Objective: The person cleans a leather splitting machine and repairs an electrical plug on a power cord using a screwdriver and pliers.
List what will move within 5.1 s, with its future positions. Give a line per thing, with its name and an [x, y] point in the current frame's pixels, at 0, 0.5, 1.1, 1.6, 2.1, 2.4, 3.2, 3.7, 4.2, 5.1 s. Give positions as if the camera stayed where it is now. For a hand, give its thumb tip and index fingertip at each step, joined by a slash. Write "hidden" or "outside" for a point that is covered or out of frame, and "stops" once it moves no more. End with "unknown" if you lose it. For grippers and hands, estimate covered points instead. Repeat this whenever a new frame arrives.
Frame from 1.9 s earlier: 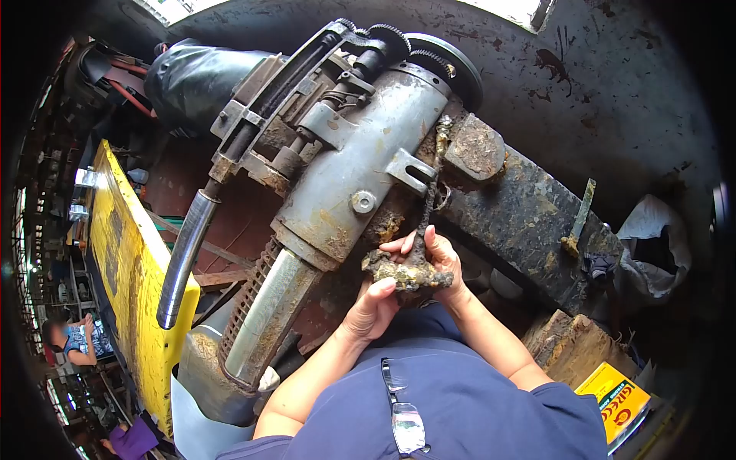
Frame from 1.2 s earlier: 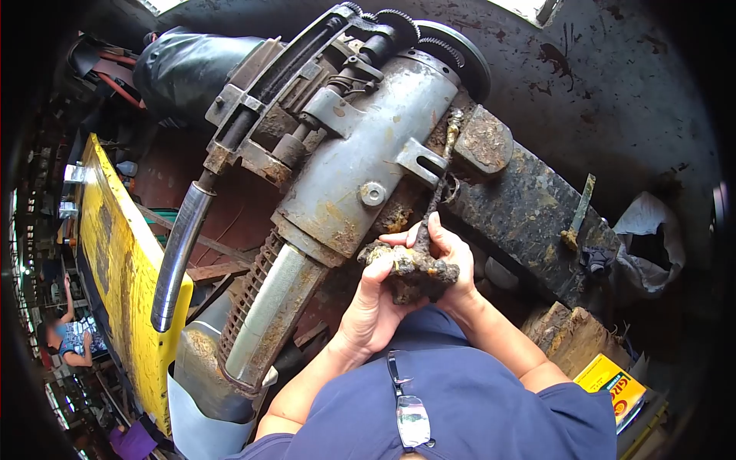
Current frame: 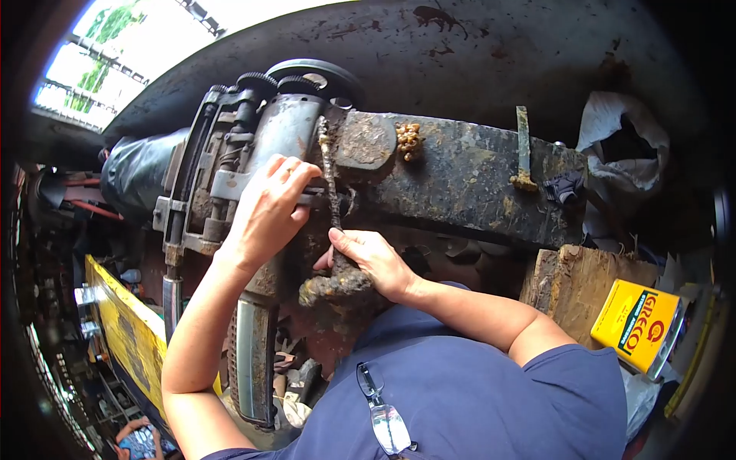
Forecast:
glue-crusted T-shaped metal rod: [337, 236] [473, 156] [475, 160] [475, 160] [475, 160] [475, 160] [420, 165] [406, 106] stops
amber lump of dried glue: [408, 140] [408, 140] [408, 140] [395, 125] [383, 141] [383, 138] [398, 132] hidden hidden hidden
grey hinged machine cover with roller assembly: [270, 161] [285, 140] [288, 140] [283, 143] [282, 144] [283, 143] [280, 151] [269, 156] [203, 193] [202, 208]
left hand: [298, 203]/[315, 172] [288, 191]/[306, 156] [310, 200]/[333, 165] [310, 198]/[331, 166] [310, 204]/[333, 168] [311, 206]/[334, 170] [313, 205]/[333, 169] [292, 200]/[312, 157] [159, 168]/[156, 129] [148, 156]/[152, 130]
right hand: [334, 231]/[332, 265] [470, 151]/[468, 169] [449, 135]/[458, 110] [390, 135]/[405, 111] [381, 159]/[397, 129] [387, 157]/[397, 126] [419, 188]/[432, 165] [404, 201]/[414, 145] [430, 125]/[420, 118] [372, 110]/[365, 100]

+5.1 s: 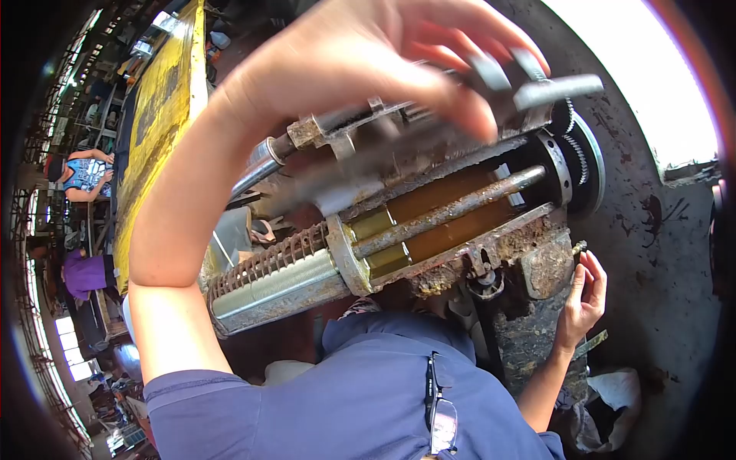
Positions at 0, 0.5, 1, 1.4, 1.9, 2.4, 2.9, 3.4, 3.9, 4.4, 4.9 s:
grey hinged machine cover with roller assembly: [403, 144] [457, 193] [454, 203] stops
left hand: [508, 97]/[539, 68] [494, 278]/[500, 275] [362, 300]/[400, 269] [138, 308]/[129, 301] [202, 325]/[197, 322] [242, 309]/[244, 308] [268, 313]/[259, 309] [277, 321]/[276, 322] [300, 331]/[299, 330] [286, 327]/[287, 328] [276, 344]/[282, 350]
right hand: [582, 267]/[588, 254] [606, 223]/[608, 205] [358, 19]/[388, 19] [357, 23]/[391, 18] [352, 20]/[379, 19] [357, 24]/[367, 17] [373, 20]/[368, 19] [354, 24]/[374, 21] [379, 26]/[395, 20] [378, 3]/outside [228, 210]/[247, 164]

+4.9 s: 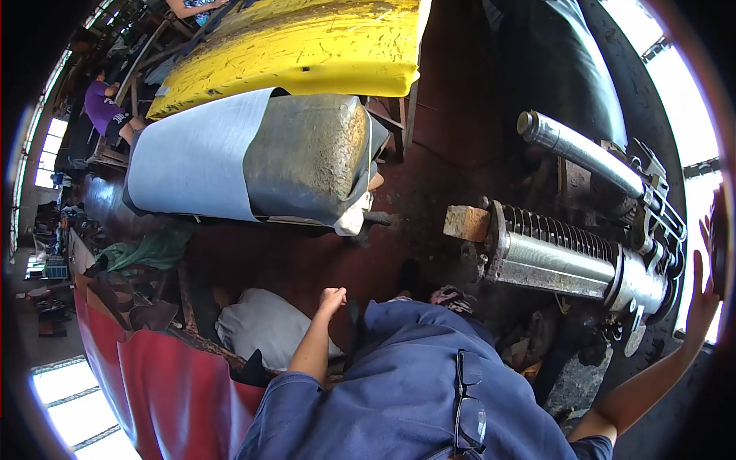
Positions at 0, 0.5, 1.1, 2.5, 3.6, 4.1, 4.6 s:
left hand: [344, 290]/[346, 299] [346, 287]/[346, 294] [354, 239]/[354, 245] [199, 278]/[205, 284] [153, 235]/[154, 236] [130, 214]/[132, 216] [125, 172]/[127, 173]
right hand: [706, 266]/[703, 252] [673, 329]/[680, 305] [653, 283]/[661, 250] [145, 180]/[143, 176] [130, 142]/[132, 135] [130, 130]/[135, 127] [149, 127]/[152, 124]

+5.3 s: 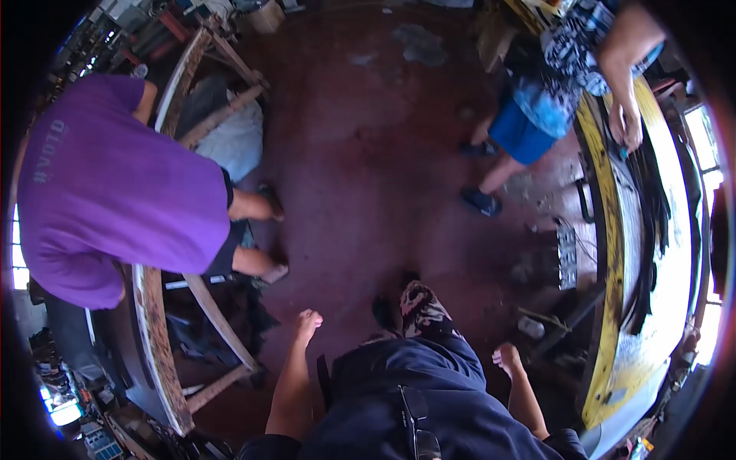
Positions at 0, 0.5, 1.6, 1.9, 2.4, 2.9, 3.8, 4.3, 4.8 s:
left hand: [316, 311]/[319, 318] [332, 174]/[330, 184] outside outside outside outside outside [575, 12]/[574, 13] [607, 47]/[606, 48]
right hand: [500, 348]/[495, 350] [478, 203]/[480, 207] [452, 47]/[452, 51] outside outside outside outside [607, 20]/[609, 21] [619, 35]/[618, 39]

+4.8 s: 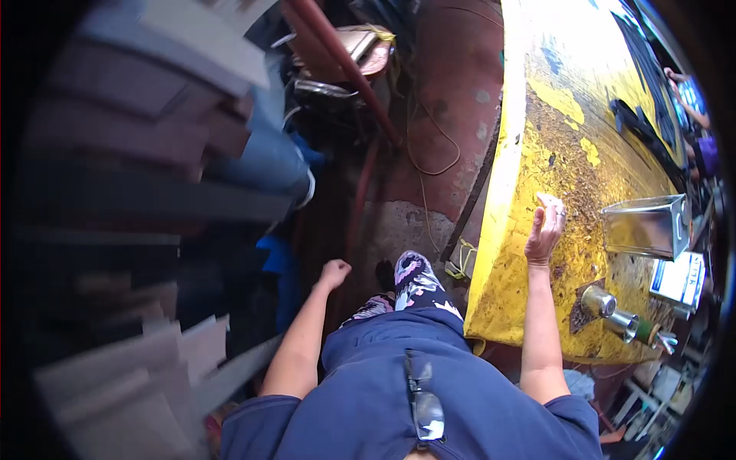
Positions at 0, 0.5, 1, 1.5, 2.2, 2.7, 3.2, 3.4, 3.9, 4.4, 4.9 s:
left hand: [349, 267]/[346, 267] [392, 186]/[388, 188] [425, 129]/[421, 130] [424, 58]/[419, 63] outside outside outside outside [460, 1]/[461, 1] [472, 4]/[478, 5] [462, 8]/[466, 7]
right hand: [543, 208]/[540, 196] [593, 215]/[569, 195] [585, 202]/[574, 198] [551, 33]/[551, 40] outside outside [493, 17]/[494, 20] [500, 24]/[502, 27] [503, 30]/[509, 29] [488, 18]/[488, 18] [500, 19]/[500, 19]

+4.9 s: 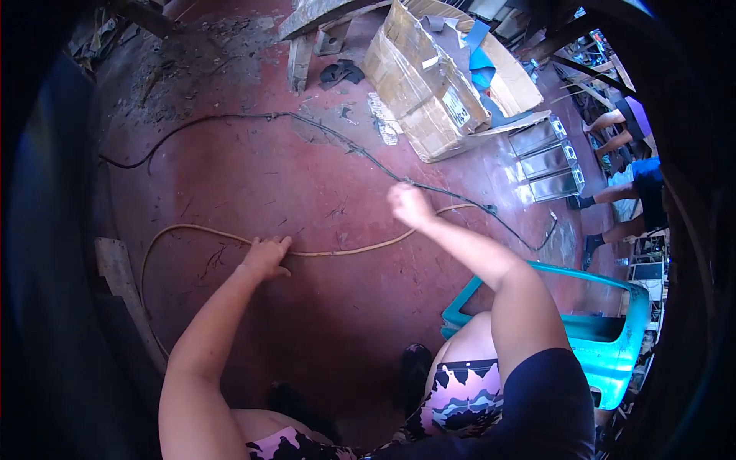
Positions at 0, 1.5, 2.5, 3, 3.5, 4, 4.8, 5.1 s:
orange extension cord with black socket: [293, 253] [296, 238] [296, 238] [327, 240] [303, 270] [315, 273] [309, 297] [304, 296]
black power cord with white plug: [357, 149] [366, 148] [358, 280] [329, 258] [368, 307] [371, 327] [352, 316] [351, 318]
left hand: [286, 273]/[285, 248] [268, 218]/[268, 218] [324, 277]/[316, 279] [424, 214]/[428, 194] [363, 228]/[366, 218] [410, 266]/[415, 264] [379, 208]/[386, 198] [377, 207]/[383, 197]
right hand: [396, 203]/[394, 201] [470, 187]/[472, 187] [471, 251]/[474, 253] [471, 258]/[467, 258] [465, 251]/[463, 245] [463, 254]/[464, 248] [471, 229]/[477, 220] [459, 236]/[463, 230]

